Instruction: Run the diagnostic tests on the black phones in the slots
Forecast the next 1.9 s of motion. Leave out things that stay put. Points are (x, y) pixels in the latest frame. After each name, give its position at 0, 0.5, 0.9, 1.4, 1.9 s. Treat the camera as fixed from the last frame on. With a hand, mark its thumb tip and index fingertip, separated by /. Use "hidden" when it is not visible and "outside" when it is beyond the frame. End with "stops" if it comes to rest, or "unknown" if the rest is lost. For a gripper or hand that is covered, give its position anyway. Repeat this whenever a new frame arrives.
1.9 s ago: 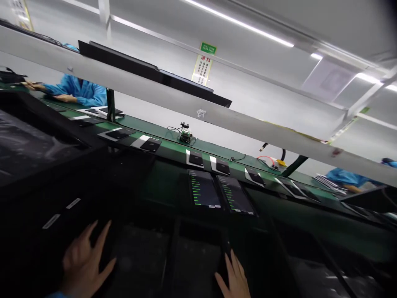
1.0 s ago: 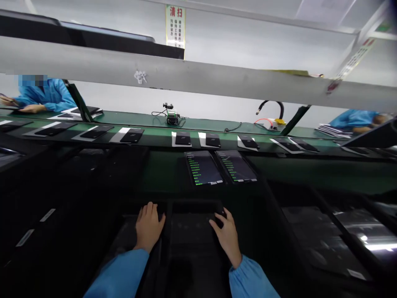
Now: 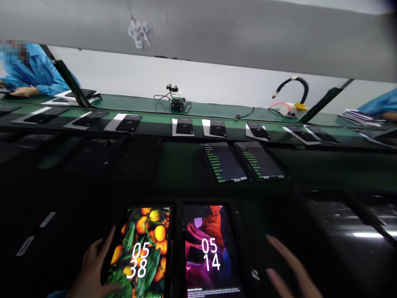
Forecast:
left hand: (121, 263)/(107, 228) (115, 242)/(106, 227) (117, 236)/(106, 226) (115, 233)/(104, 226) (121, 269)/(110, 241)
right hand: (252, 271)/(259, 239) (228, 230)/(233, 210) (222, 237)/(221, 218) (217, 244)/(208, 231) outside/(208, 261)

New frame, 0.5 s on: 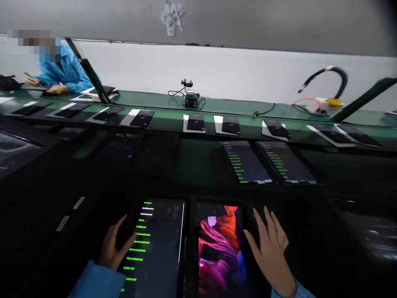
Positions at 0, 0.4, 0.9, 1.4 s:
left hand: (133, 231)/(125, 215) (135, 225)/(125, 215) (134, 222)/(123, 214) (138, 256)/(128, 228)
right hand: (245, 233)/(251, 212) (237, 239)/(237, 220) (231, 245)/(222, 231) outside/(222, 261)

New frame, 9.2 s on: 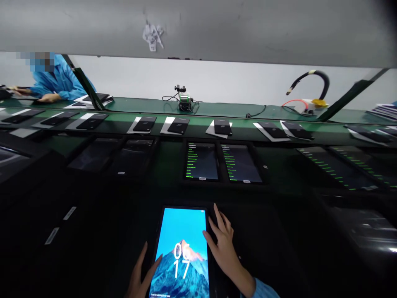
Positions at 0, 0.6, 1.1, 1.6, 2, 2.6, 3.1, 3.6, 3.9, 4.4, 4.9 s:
left hand: (164, 290)/(160, 256) (154, 256)/(149, 237) (146, 269)/(139, 247) (144, 276)/(141, 272) (142, 276)/(140, 270) unknown
right hand: (204, 230)/(204, 216) (202, 256)/(204, 228) (195, 296)/(191, 267) (190, 297)/(186, 269) (194, 267)/(192, 242) outside outside outside outside outside outside

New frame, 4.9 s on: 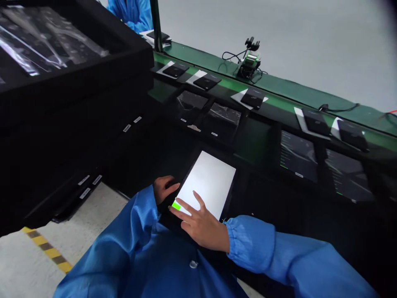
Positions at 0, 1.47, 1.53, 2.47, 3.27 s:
black tablet with mountain wallpaper: (205, 187) (219, 190) (221, 189) (206, 177) (211, 176)
right hand: (184, 224)/(186, 227) (249, 185)/(235, 182) (254, 181)/(239, 179) (256, 222)/(258, 209) (247, 212)/(251, 198)

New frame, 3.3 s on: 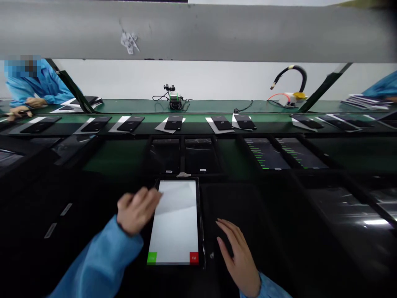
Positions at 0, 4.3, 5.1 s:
right hand: (220, 239)/(216, 223) (230, 230)/(231, 220) (241, 206)/(243, 191)

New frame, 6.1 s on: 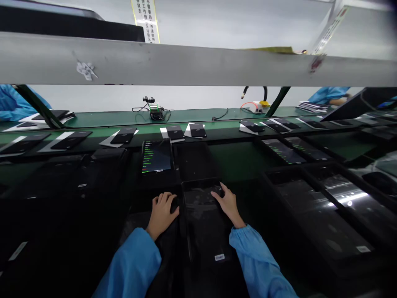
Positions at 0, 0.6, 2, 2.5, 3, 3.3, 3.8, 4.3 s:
left hand: (177, 205)/(176, 197) (170, 202)/(163, 196) unknown
right hand: (213, 190)/(217, 184) (216, 194)/(220, 183) (226, 233)/(227, 211) (207, 221)/(205, 201) (227, 252)/(224, 227) (237, 262)/(235, 239) (236, 272)/(232, 248) (233, 276)/(230, 249)

